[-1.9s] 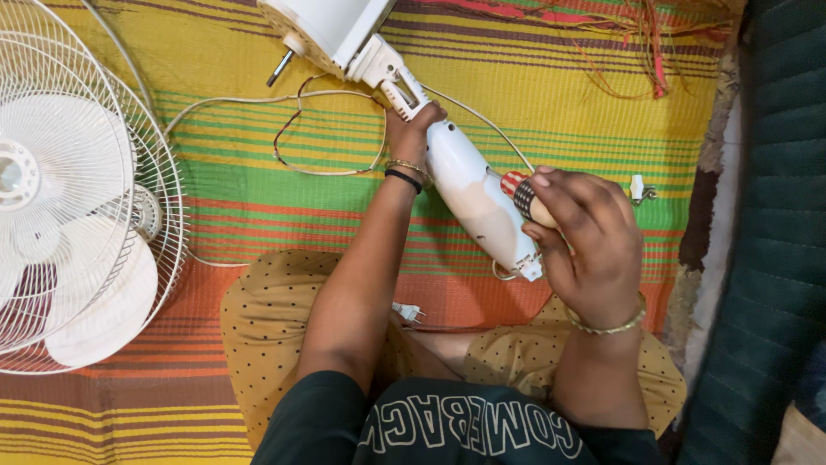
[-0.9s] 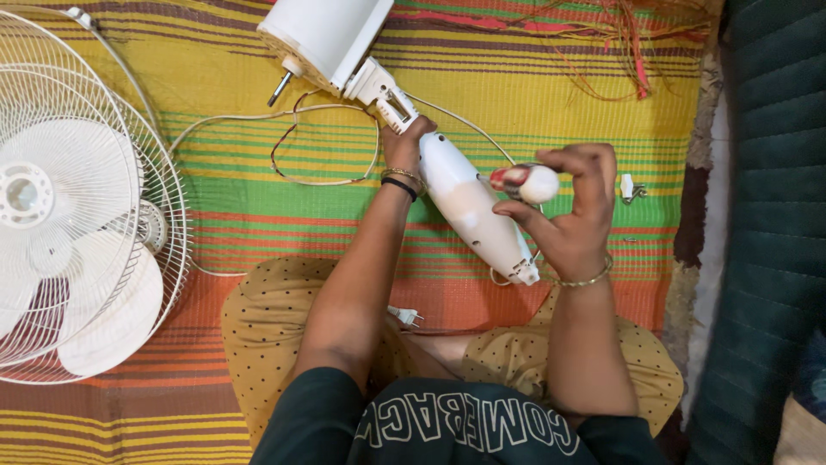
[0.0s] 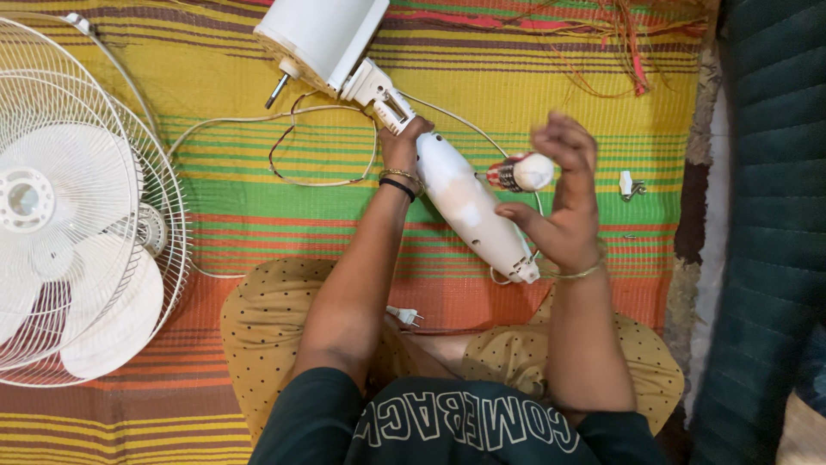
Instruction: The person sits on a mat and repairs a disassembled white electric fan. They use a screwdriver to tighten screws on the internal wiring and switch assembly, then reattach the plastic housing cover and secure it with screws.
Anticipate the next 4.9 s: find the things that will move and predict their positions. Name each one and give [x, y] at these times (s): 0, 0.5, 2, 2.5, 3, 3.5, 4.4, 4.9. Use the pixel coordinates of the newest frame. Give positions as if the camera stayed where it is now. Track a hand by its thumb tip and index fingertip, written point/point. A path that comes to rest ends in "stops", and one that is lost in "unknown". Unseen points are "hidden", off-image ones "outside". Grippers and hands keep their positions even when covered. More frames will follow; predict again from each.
red and white screwdriver: [514, 173] [511, 173] [484, 161] [493, 166] [477, 179] [528, 204] [632, 255] [658, 258]
white fan motor and stand body: [426, 145] [426, 144] [425, 133] [431, 128] [428, 127] [426, 123] [422, 116] [417, 108]
left hand: [426, 119]/[412, 119] [427, 120]/[409, 118] [426, 112]/[413, 110] [430, 104]/[413, 99] [425, 107]/[405, 91] [419, 109]/[407, 90] [418, 103]/[405, 82] [413, 89]/[402, 87]
right hand: [496, 203]/[534, 145] [509, 202]/[536, 140] [472, 166]/[511, 152] [504, 175]/[517, 156] [461, 167]/[505, 151] [424, 239]/[444, 227] [649, 274]/[677, 272] [680, 258]/[704, 262]

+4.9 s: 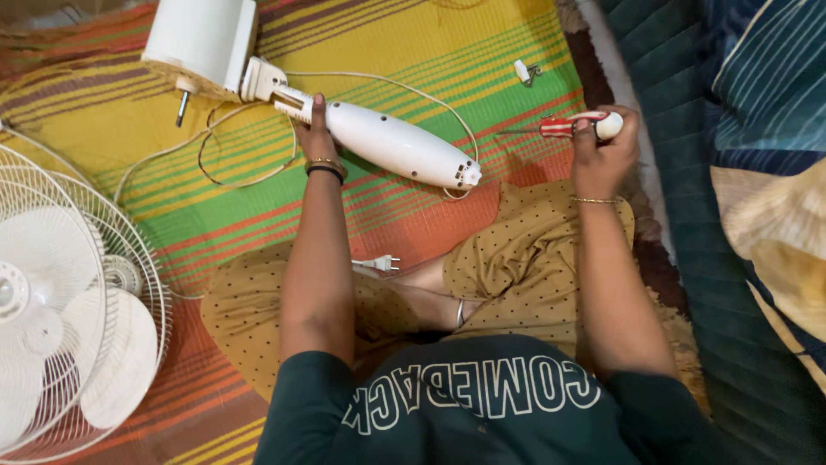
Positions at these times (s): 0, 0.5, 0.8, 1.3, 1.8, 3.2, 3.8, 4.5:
red and white screwdriver: [568, 128] [564, 125] [583, 129] [537, 167] [536, 178] [513, 188] [506, 187] [499, 187]
white fan motor and stand body: [333, 116] [333, 119] [332, 116] [333, 115] [334, 114] [338, 106] [341, 101] [344, 101]
left hand: [320, 100]/[314, 107] [320, 99]/[319, 108] [320, 94]/[316, 103] [319, 94]/[311, 104] [322, 92]/[309, 99] [325, 81]/[315, 98] [329, 75]/[322, 89] [332, 72]/[326, 86]
right hand: [583, 117]/[603, 111] [574, 121]/[597, 112] [602, 127]/[629, 118] [556, 167]/[587, 153] [542, 179]/[575, 163] [515, 204]/[541, 177] [506, 204]/[528, 176] [501, 201]/[520, 173]

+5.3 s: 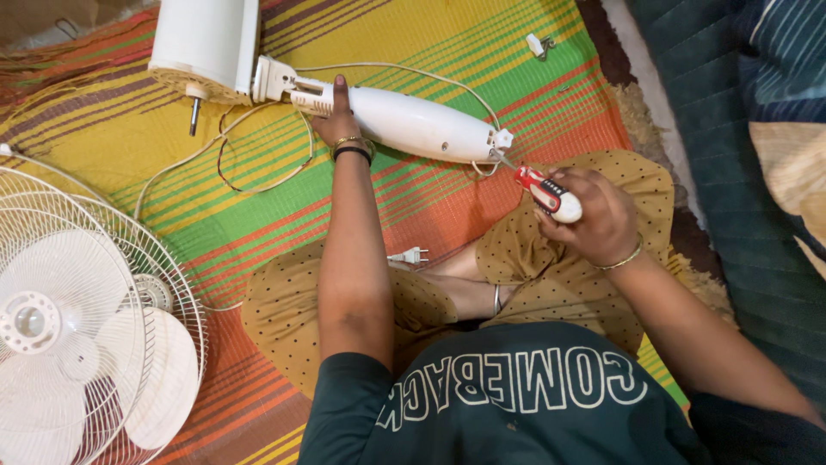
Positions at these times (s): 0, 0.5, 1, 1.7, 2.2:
red and white screwdriver: [538, 187] [551, 183] [543, 201] [565, 192] [576, 187]
left hand: [340, 77]/[330, 92] [339, 79]/[333, 92] [340, 81]/[337, 96] [360, 107]/[327, 118] [475, 173]/[474, 131]
right hand: [538, 209]/[561, 176] [549, 202]/[576, 171] [542, 229]/[572, 202] [564, 216]/[598, 189] [574, 207]/[605, 180]

